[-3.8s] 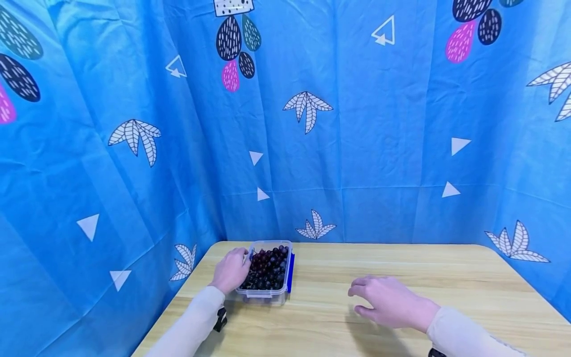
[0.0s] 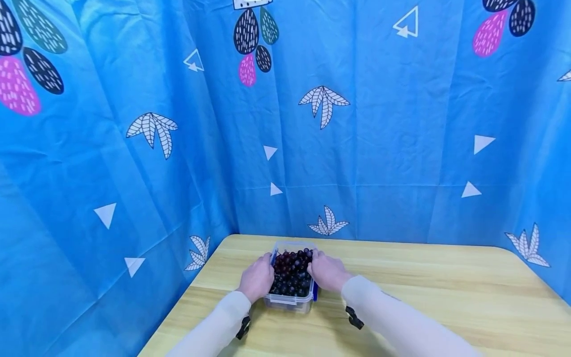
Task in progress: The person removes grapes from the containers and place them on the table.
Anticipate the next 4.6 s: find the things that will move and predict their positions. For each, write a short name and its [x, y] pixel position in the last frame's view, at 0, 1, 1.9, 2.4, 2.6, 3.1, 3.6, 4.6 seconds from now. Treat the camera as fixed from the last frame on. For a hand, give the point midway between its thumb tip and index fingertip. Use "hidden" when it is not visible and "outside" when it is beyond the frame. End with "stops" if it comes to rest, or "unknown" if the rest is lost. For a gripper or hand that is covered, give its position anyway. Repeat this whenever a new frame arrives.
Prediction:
clear plastic container with blue clips: [292, 277] [313, 285] [327, 292] [329, 293] [328, 294] [330, 295] stops
black grape bunch: [287, 286] [311, 297] [324, 304] [325, 305] [325, 306] stops
dark purple grape bunch: [302, 267] [324, 275] [339, 281] [341, 281] [340, 282] [342, 284] [346, 285] [346, 269]
red grape bunch: [284, 265] [305, 269] [318, 274] [320, 276] [320, 275] [322, 276] stops
left hand: [267, 262] [286, 272] [298, 277] [300, 278] [300, 278] [304, 271] stops
right hand: [307, 259] [329, 266] [344, 273] [345, 273] [345, 273] [347, 275] [351, 278] [333, 313]

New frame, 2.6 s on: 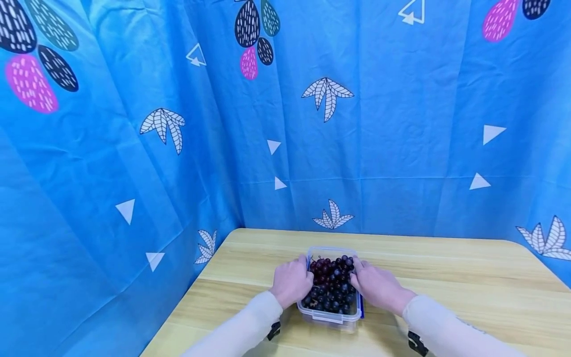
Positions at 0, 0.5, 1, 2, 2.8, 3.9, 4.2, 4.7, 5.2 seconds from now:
black grape bunch: [327, 298] [329, 300] [332, 302] [329, 302] [329, 302] [330, 298] [331, 294] [334, 291] [341, 283]
dark purple grape bunch: [343, 276] [345, 277] [349, 279] [350, 289] stops
right hand: [348, 267] [350, 268] [354, 271] [335, 305] [343, 313] [334, 301] [335, 296] [339, 294] [343, 283]

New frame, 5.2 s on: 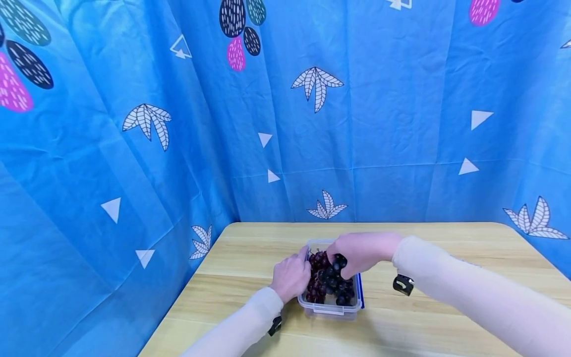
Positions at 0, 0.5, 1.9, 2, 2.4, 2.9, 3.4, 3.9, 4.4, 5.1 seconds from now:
black grape bunch: [335, 273] [353, 261] [389, 239] [388, 241] [387, 253] [387, 269] [381, 283] [381, 287] stops
right hand: [338, 273] [359, 260] [384, 236] [383, 238] [381, 250] [377, 257] [379, 264] [380, 269] [378, 269] [381, 264]

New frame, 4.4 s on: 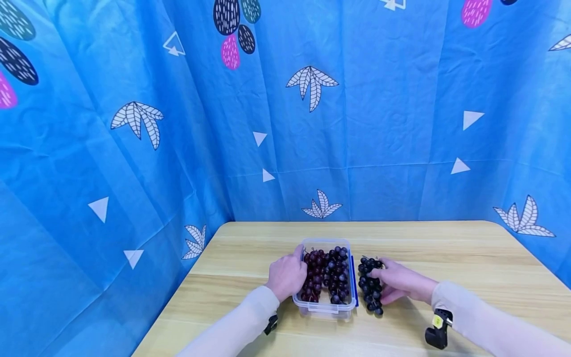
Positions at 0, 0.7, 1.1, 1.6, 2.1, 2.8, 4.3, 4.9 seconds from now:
right hand: [372, 268] [375, 262] [365, 255] [343, 249] [326, 251] [320, 258] [326, 261] [326, 259]

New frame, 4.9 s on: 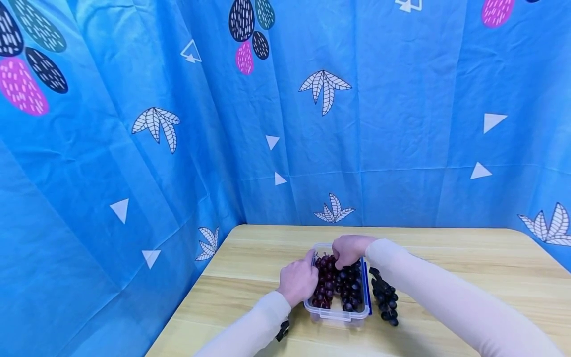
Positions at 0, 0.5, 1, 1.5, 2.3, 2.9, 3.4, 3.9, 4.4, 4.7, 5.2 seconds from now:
dark purple grape bunch: [351, 282] [350, 282] [349, 283] [350, 283] [349, 282] [348, 281] [349, 277] [351, 272] [360, 262] [367, 256] [393, 262]
right hand: [338, 264] [334, 263] [335, 265] [333, 267] [346, 274] [344, 273] [343, 269] [349, 260] [356, 250] [363, 242] [391, 247]

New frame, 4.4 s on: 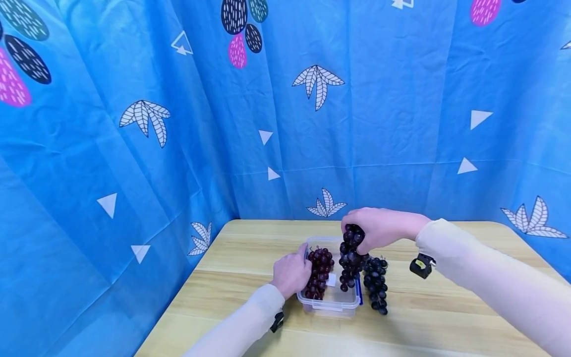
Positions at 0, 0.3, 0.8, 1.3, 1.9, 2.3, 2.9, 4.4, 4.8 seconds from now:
dark purple grape bunch: [352, 256] [360, 249] [385, 255] [415, 273] [435, 293] [424, 291] [416, 285] [410, 281] [411, 282]
right hand: [349, 244] [355, 237] [382, 240] [412, 260] [434, 279] [423, 276] [413, 270] [396, 258] [397, 253]

